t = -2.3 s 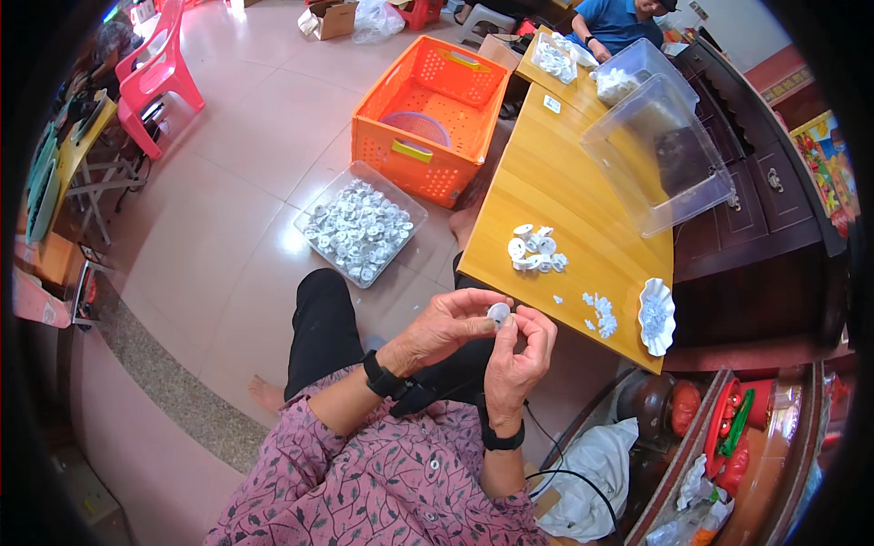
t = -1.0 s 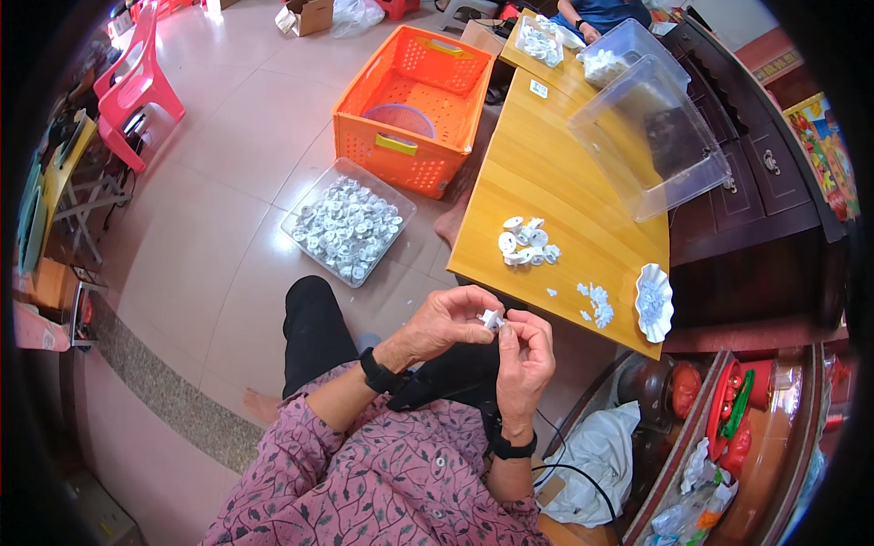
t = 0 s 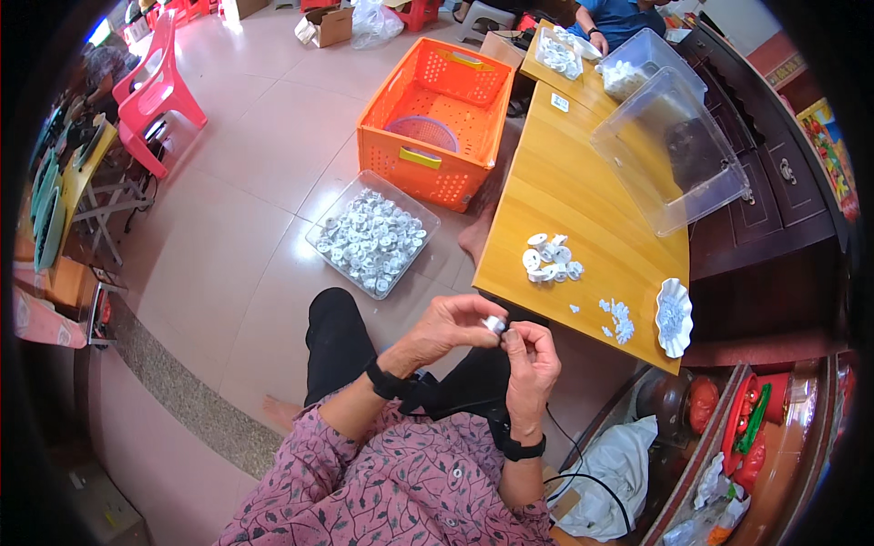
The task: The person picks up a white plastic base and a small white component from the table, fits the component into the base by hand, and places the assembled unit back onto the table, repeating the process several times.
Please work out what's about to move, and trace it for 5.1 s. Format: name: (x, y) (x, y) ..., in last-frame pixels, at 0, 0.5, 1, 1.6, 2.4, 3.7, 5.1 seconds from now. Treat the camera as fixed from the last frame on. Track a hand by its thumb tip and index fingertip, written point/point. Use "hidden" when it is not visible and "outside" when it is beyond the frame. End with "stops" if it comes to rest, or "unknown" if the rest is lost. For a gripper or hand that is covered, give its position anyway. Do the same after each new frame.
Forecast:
white round plastic base: (531, 259) (531, 259) (534, 251) (507, 259) (526, 316) (528, 320) (520, 325)
small white plastic component: (574, 308) (574, 308) (574, 308) (581, 309) (574, 323) (546, 331) hidden
left hand: (491, 339)/(499, 314) (402, 237)/(380, 217) (525, 264)/(533, 250) (506, 263)/(505, 253) (516, 307)/(528, 298) (511, 309)/(526, 305) (512, 326)/(519, 318)
right hand: (512, 334)/(513, 337) (568, 328)/(571, 324) (579, 320)/(581, 309) (579, 330)/(587, 313) (576, 331)/(580, 328) (550, 335)/(551, 331) (527, 335)/(533, 322)

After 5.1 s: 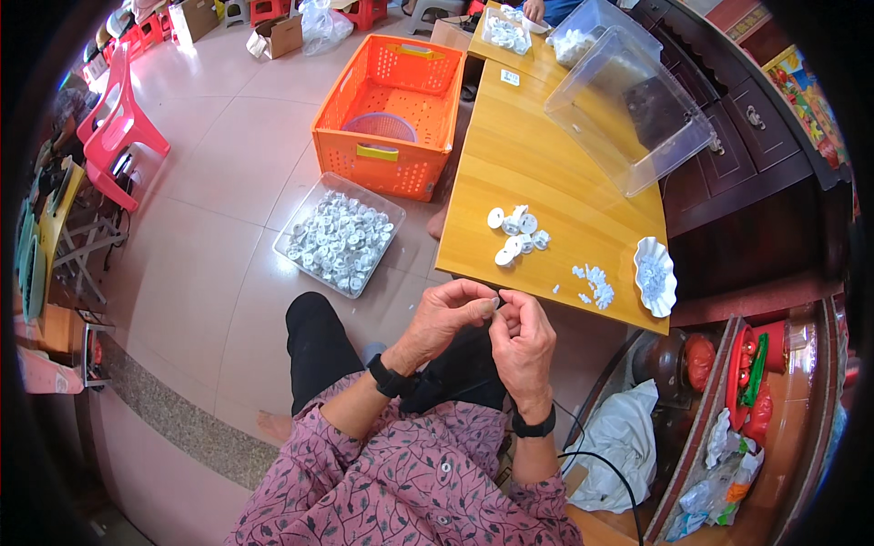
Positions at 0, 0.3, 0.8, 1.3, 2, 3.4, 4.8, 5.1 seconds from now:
white round plastic base: (504, 257) (504, 257) (504, 257) (504, 257) (504, 257) (497, 260) (491, 303) (492, 304)
small white plastic component: (556, 288) (556, 288) (556, 288) (556, 288) (556, 288) (528, 299) hidden hidden
left hand: (485, 304)/(491, 295) (475, 294)/(483, 288) (476, 297)/(483, 289) (468, 290)/(477, 286) (365, 241)/(368, 239) (496, 266)/(494, 253) (473, 298)/(487, 290) (473, 303)/(487, 290)
right hand: (501, 312)/(505, 298) (500, 311)/(506, 301) (492, 311)/(499, 314) (487, 307)/(489, 311) (541, 305)/(544, 306) (529, 302)/(529, 299) (503, 311)/(507, 310) (503, 313)/(507, 313)

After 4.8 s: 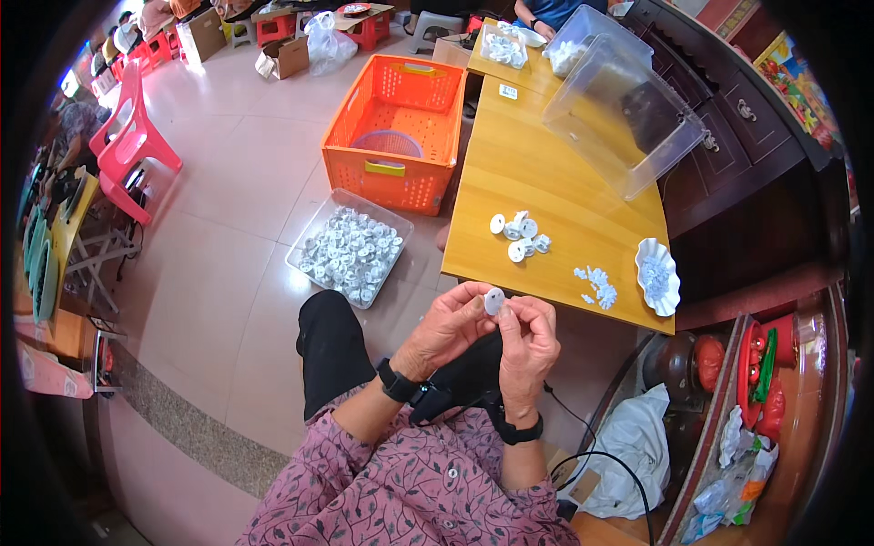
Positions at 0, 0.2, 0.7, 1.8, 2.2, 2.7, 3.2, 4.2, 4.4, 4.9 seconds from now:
white round plastic base: (494, 302) (495, 303) (492, 306) (480, 303) (475, 298) (465, 296) (449, 283) hidden hidden hidden
white round plastic base: (516, 251) (516, 251) (516, 251) (516, 251) (516, 251) (516, 251) (516, 251) (481, 293) (479, 297) (480, 304)
left hand: (477, 298)/(491, 291) (477, 302)/(491, 291) (479, 307)/(490, 292) (469, 303)/(479, 293) (462, 298)/(473, 290) (455, 295)/(465, 287) (436, 281)/(446, 275) (481, 292)/(486, 279) (480, 298)/(486, 287) (481, 303)/(487, 295)
right hand: (505, 309)/(509, 309) (506, 311)/(510, 311) (501, 313)/(506, 313) (489, 309)/(493, 311) (486, 305)/(486, 307) (473, 301)/(478, 301) (529, 266)/(540, 251) (515, 307)/(518, 303) (575, 317)/(586, 299) (572, 313)/(575, 296)

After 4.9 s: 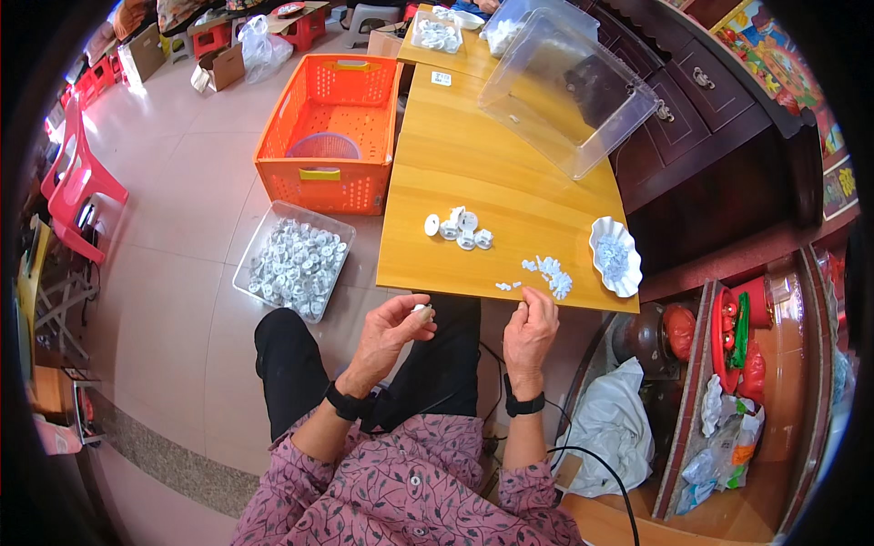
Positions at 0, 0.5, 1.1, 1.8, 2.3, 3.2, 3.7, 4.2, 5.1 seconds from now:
small white plastic component: (516, 285) (509, 288) (486, 314) (440, 322) hidden hidden hidden hidden hidden
left hand: (424, 312)/(430, 301) (418, 314)/(429, 298) (426, 323)/(434, 301) (408, 308)/(423, 297) (407, 308)/(423, 302) (409, 310)/(421, 300) (410, 310)/(421, 302) (407, 310)/(418, 302) (282, 249)/(289, 246)
right hand: (525, 307)/(527, 289) (517, 305)/(519, 289) (489, 312)/(489, 312) (446, 321)/(447, 319) (441, 319)/(442, 320) (433, 320)/(436, 319) (436, 317)/(441, 318) (433, 317)/(435, 320) (441, 236)/(437, 217)

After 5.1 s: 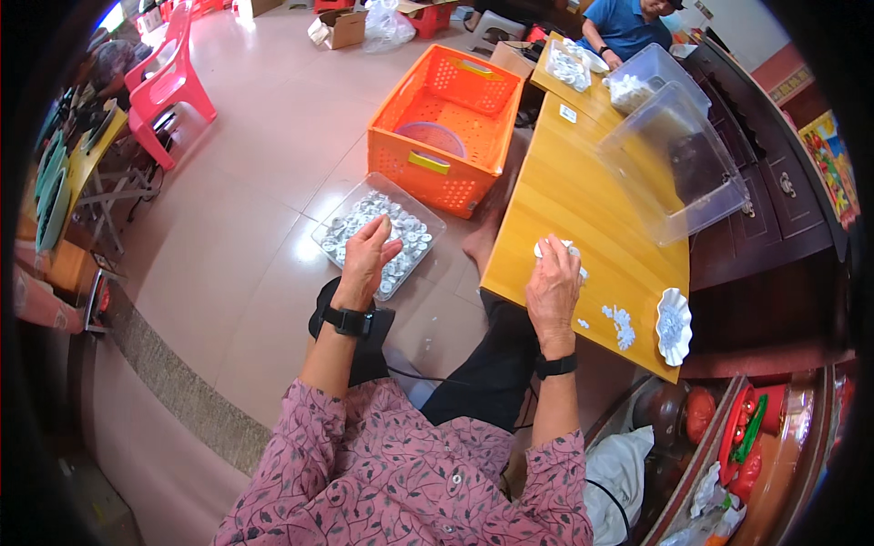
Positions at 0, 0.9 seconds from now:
white round plastic base: (541, 248) (508, 315)
left hand: (388, 222)/(391, 221) (509, 314)/(518, 304)
right hand: (544, 261)/(545, 242) (527, 312)/(528, 308)

